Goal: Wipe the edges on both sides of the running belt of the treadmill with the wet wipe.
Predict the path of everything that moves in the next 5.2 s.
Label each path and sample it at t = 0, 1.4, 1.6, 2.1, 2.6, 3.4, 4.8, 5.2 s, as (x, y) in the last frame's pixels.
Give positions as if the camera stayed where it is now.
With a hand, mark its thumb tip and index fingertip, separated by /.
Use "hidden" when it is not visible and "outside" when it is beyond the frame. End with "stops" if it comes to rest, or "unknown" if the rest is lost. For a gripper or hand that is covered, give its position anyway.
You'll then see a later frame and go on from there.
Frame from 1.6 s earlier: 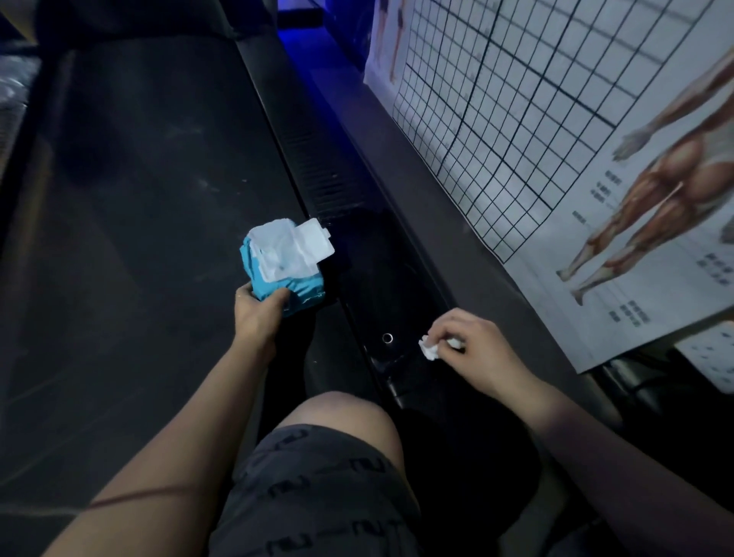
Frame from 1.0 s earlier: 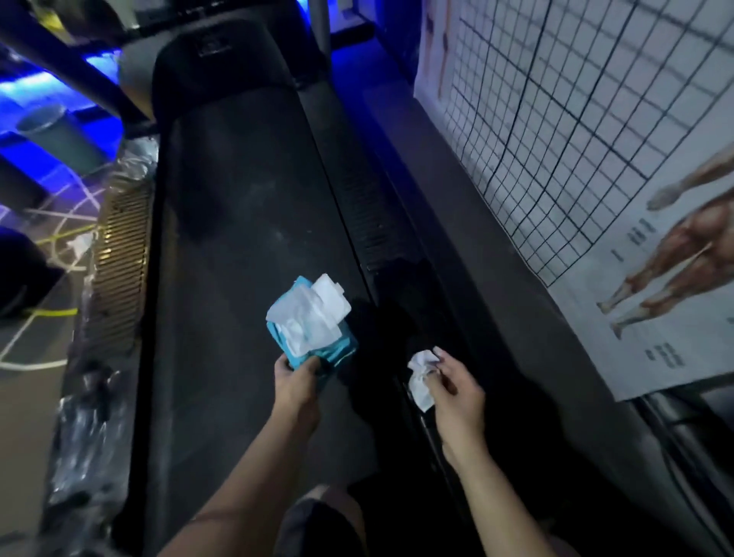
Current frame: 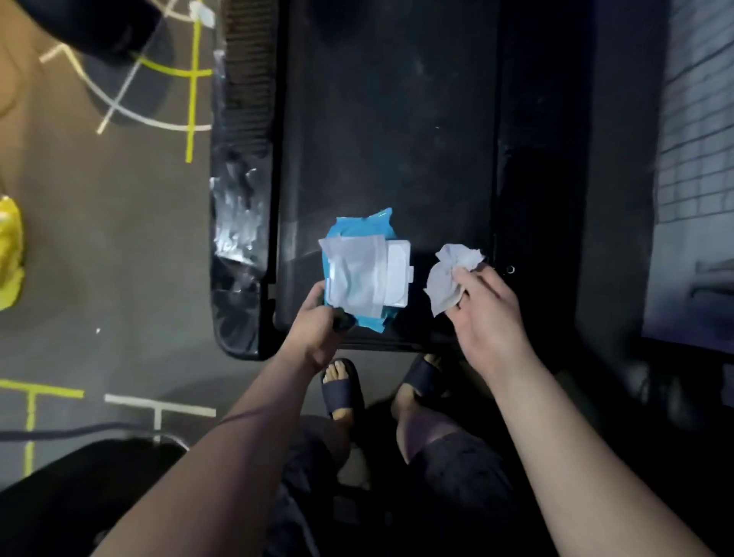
teal wet wipe pack: (360, 271) hidden outside outside outside outside outside outside
crumpled white wet wipe: (450, 276) hidden hidden outside outside outside outside outside

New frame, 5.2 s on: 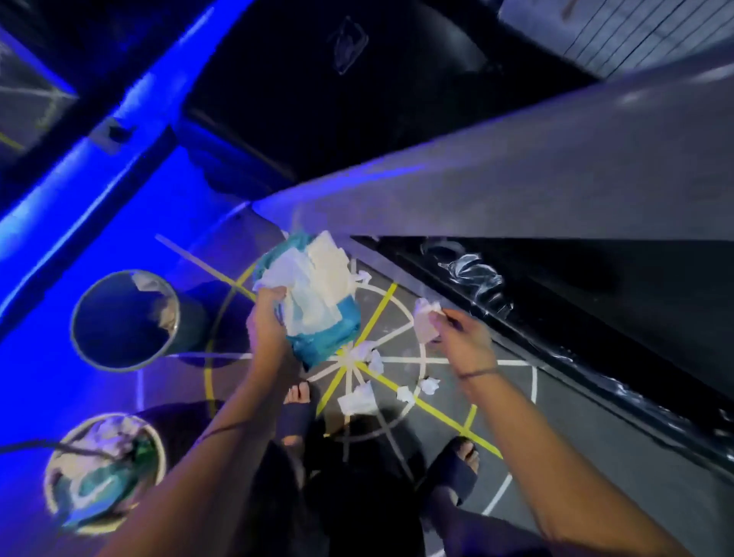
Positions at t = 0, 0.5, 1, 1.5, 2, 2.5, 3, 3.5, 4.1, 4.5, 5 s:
teal wet wipe pack: (310, 301) (386, 306) (405, 334) (447, 317) (431, 301) (424, 296) (370, 300) (367, 296) (366, 292) (375, 291) (389, 286)
crumpled white wet wipe: (427, 320) (467, 296) (472, 301) (501, 288) (478, 290) (485, 297) (432, 255) (423, 242) (433, 230) (424, 239) (457, 255)
left hand: (289, 284)/(299, 284) (367, 294)/(385, 307) (397, 317)/(408, 314) (453, 308)/(445, 293) (435, 289)/(433, 286) (424, 287)/(424, 284) (371, 291)/(370, 286) (367, 285)/(364, 282) (367, 281)/(363, 276) (376, 280)/(371, 276) (398, 271)/(385, 267)
right hand: (431, 318)/(428, 319) (469, 293)/(466, 297) (484, 299)/(474, 289) (511, 290)/(508, 278) (482, 292)/(480, 293) (494, 297)/(490, 291) (437, 256)/(438, 257) (429, 247)/(425, 247) (431, 230)/(431, 228) (426, 241)/(426, 239) (457, 260)/(457, 258)

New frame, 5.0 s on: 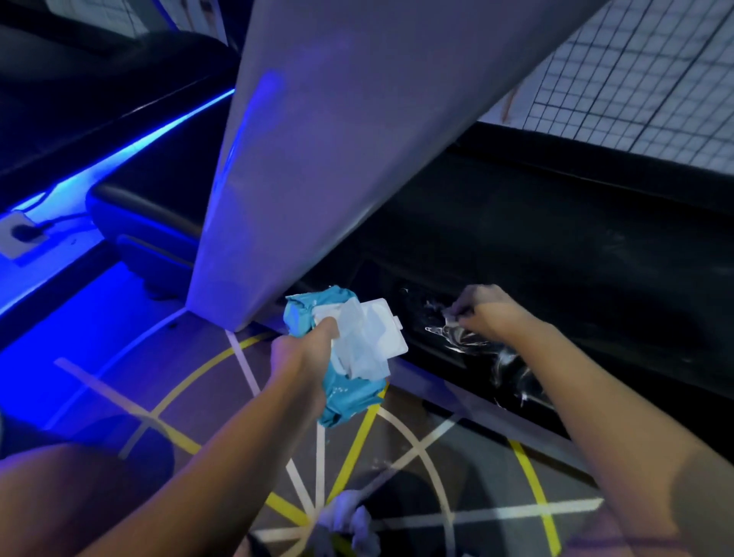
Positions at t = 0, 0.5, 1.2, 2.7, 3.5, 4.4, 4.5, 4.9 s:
teal wet wipe pack: (339, 354) (332, 365) (356, 381) (335, 366) (330, 375) (336, 363) (335, 365) (352, 355)
crumpled white wet wipe: (451, 314) (433, 300) (464, 309) (447, 346) (422, 335) (431, 325) (441, 316) (498, 343)
left hand: (346, 320)/(332, 326) (328, 339)/(317, 340) (350, 359)/(351, 351) (333, 345)/(325, 341) (328, 351)/(323, 351) (334, 343)/(326, 336) (331, 343)/(324, 337) (352, 330)/(342, 325)
right hand: (452, 319)/(453, 318) (444, 306)/(431, 303) (471, 311)/(459, 306) (445, 347)/(450, 352) (420, 338)/(420, 334) (440, 344)/(423, 338) (451, 335)/(433, 328) (501, 342)/(488, 337)

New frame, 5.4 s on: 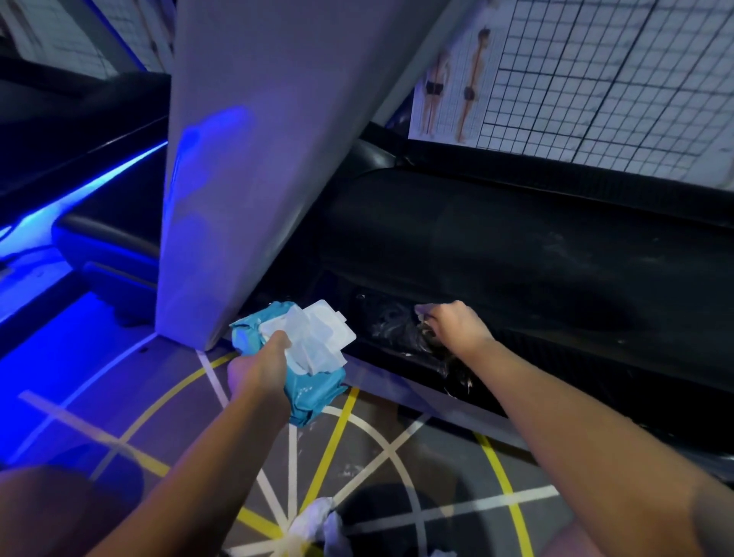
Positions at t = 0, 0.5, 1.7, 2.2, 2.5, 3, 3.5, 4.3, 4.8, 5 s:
teal wet wipe pack: (296, 361) (319, 354) (306, 354) (320, 354) (323, 348) (316, 354) (346, 345) (331, 348) (321, 364) (317, 367)
crumpled white wet wipe: (424, 312) (428, 354) (463, 338) (433, 338) (478, 353) (447, 337) (489, 425) (479, 414) (428, 358) (425, 366)
left hand: (291, 339)/(283, 340) (313, 335)/(307, 334) (302, 337)/(298, 339) (313, 337)/(309, 338) (316, 334)/(310, 334) (312, 337)/(305, 336) (341, 333)/(332, 331) (327, 333)/(319, 329) (319, 348)/(308, 344) (315, 350)/(307, 346)
right hand: (429, 316)/(417, 309) (434, 361)/(425, 350) (463, 339)/(464, 340) (436, 336)/(434, 335) (482, 353)/(487, 358) (453, 332)/(451, 335) (491, 419)/(488, 419) (479, 410)/(478, 415) (436, 376)/(432, 374) (430, 386)/(437, 390)

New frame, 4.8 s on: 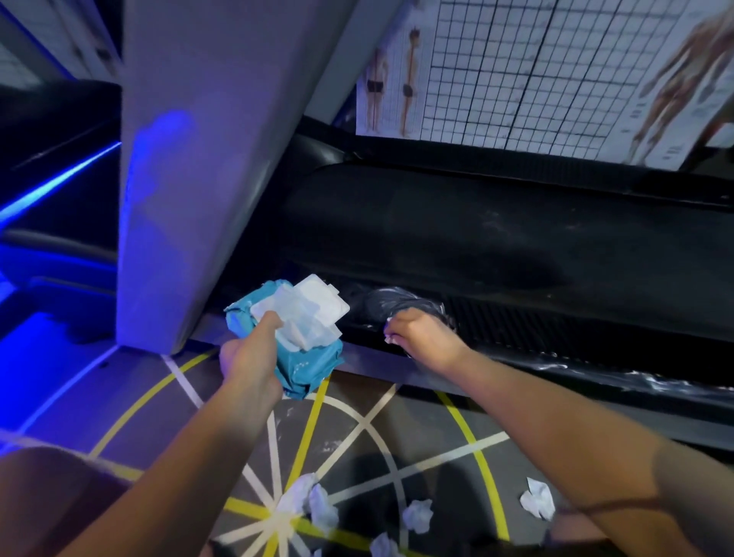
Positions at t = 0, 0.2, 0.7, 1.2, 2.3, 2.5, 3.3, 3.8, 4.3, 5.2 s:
teal wet wipe pack: (290, 338) (286, 340) (293, 340) (295, 326) (340, 351) (337, 352) (238, 361) (206, 353) (201, 348) (220, 350)
crumpled white wet wipe: (391, 334) (390, 341) (391, 347) (447, 368) (423, 486) stops
white wet wipe: hidden hidden hidden hidden (353, 316) (398, 292) (351, 236) (312, 298) (295, 277) (323, 276)
left hand: (286, 322)/(276, 322) (283, 324)/(275, 323) (291, 323)/(285, 324) (293, 305)/(286, 308) (335, 319)/(331, 332) (331, 322)/(330, 336) (228, 331)/(223, 350) (194, 330)/(191, 342) (190, 327)/(189, 337) (210, 330)/(211, 340)
right hand: (395, 341)/(392, 340) (391, 349)/(398, 353) (391, 353)/(392, 347) (445, 368)/(443, 370) (382, 322)/(382, 323) (433, 259)/(430, 275) (368, 221)/(365, 225) (295, 315)/(319, 303) (285, 318)/(296, 276) (293, 294)/(318, 275)

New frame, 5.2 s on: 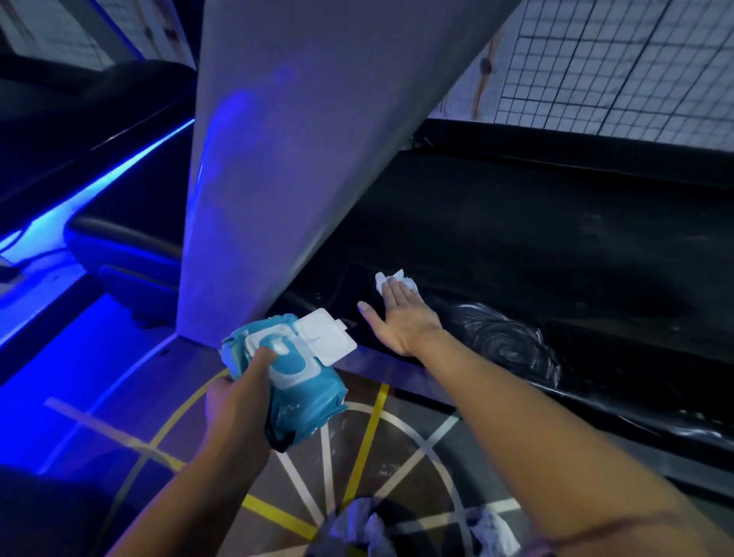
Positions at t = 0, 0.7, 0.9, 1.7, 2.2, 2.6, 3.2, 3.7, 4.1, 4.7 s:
teal wet wipe pack: (287, 377) (299, 370) (308, 368) (301, 368) (308, 362) (315, 368) (345, 363) (325, 361) (360, 356) (350, 353)
white wet wipe: (396, 285) (396, 288) (396, 287) (388, 280) (435, 310) (437, 311) (479, 318) (448, 301) (522, 333) (499, 312)
left hand: (277, 352)/(277, 363) (290, 344)/(284, 353) (296, 337)/(289, 348) (290, 340)/(289, 353) (295, 330)/(283, 345) (307, 340)/(302, 352) (346, 330)/(339, 343) (318, 336)/(292, 343) (358, 330)/(347, 341) (352, 324)/(334, 339)
right hand: (363, 305)/(387, 282) (378, 308)/(389, 290) (377, 311)/(390, 287) (374, 293)/(385, 275) (399, 334)/(421, 302) (392, 336)/(420, 303) (434, 330)/(464, 306) (404, 311)/(430, 291) (469, 339)/(504, 319) (455, 320)/(483, 300)

